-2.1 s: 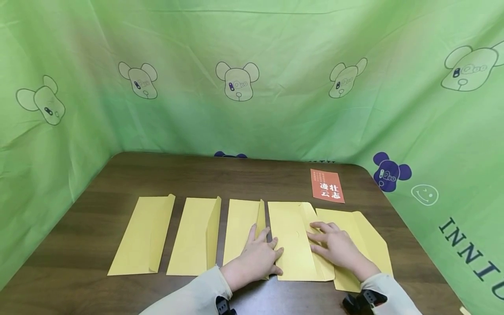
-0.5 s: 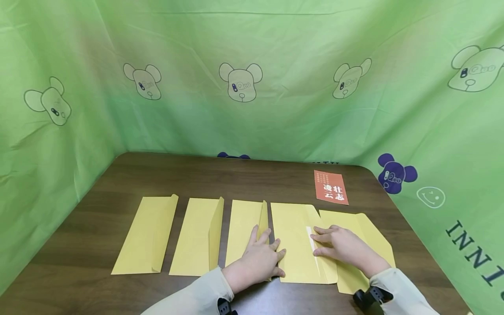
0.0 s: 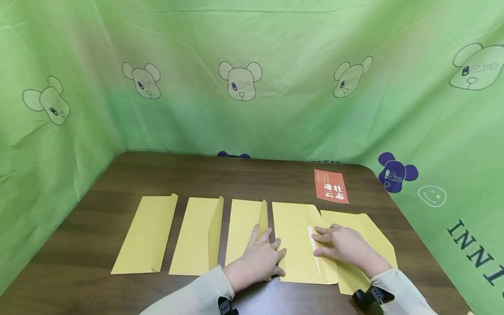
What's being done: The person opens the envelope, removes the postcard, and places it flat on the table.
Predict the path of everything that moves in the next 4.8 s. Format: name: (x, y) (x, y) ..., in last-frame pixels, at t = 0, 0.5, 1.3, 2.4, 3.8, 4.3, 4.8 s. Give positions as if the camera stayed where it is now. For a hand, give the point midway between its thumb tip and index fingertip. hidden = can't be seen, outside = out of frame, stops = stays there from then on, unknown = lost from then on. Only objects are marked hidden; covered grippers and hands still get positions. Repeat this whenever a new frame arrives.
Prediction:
right hand: (325, 245) (324, 240) (323, 237) (323, 234) (331, 229) stops

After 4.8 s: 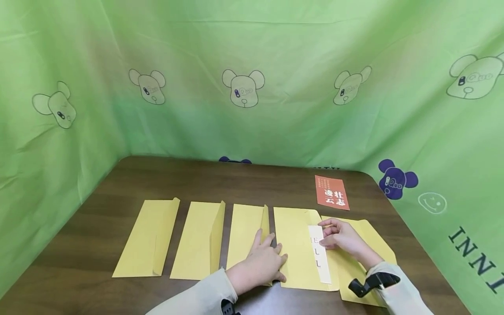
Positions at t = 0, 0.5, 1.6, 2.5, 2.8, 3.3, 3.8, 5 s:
white TIME WILL TELL postcard: (319, 253) (319, 252) (319, 247) (319, 245) (319, 244) (318, 242) (319, 242) (326, 239)
right hand: (332, 235) (332, 233) (330, 229) (335, 232) (334, 236) (332, 236) (334, 236) (347, 232)

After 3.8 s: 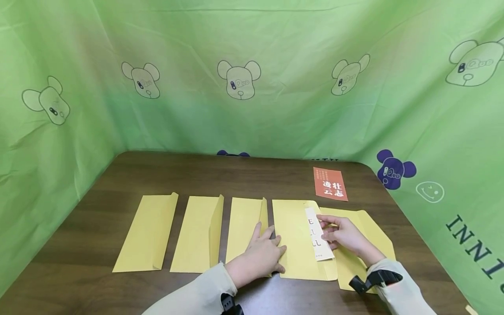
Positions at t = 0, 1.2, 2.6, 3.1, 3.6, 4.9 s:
white TIME WILL TELL postcard: (318, 234) (325, 231) (326, 215) (316, 201) (309, 192) (297, 177)
right hand: (332, 228) (345, 224) (353, 208) (342, 195) (335, 187) (322, 174)

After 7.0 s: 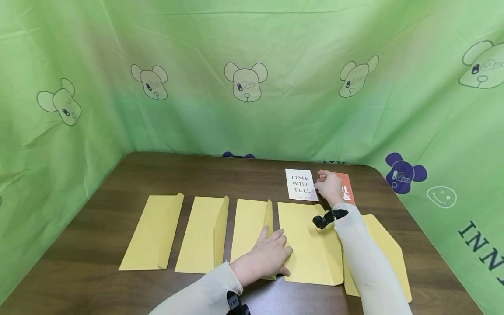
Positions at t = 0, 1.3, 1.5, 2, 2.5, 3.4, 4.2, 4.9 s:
left hand: (303, 265) (281, 250) (271, 253) (257, 262) (257, 262) unknown
right hand: (330, 178) (316, 192) (311, 199) (290, 220) (271, 240) (293, 246) (300, 256) (299, 259)

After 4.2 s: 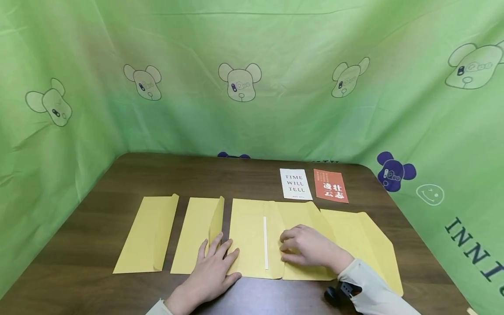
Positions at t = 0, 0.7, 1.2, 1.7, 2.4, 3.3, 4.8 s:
right hand: (295, 255) (294, 257) (285, 241) (282, 230) (277, 229) stops

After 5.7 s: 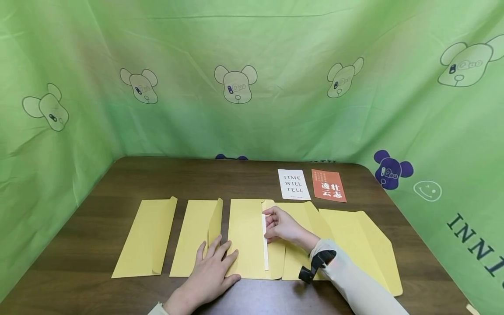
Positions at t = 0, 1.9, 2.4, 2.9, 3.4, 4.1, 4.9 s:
green and white postcard: (265, 242) (272, 240) (272, 239) (272, 240) (274, 240) (278, 239) (284, 237)
right hand: (277, 226) (289, 222) (288, 225) (290, 227) (295, 227) (301, 225) (311, 223)

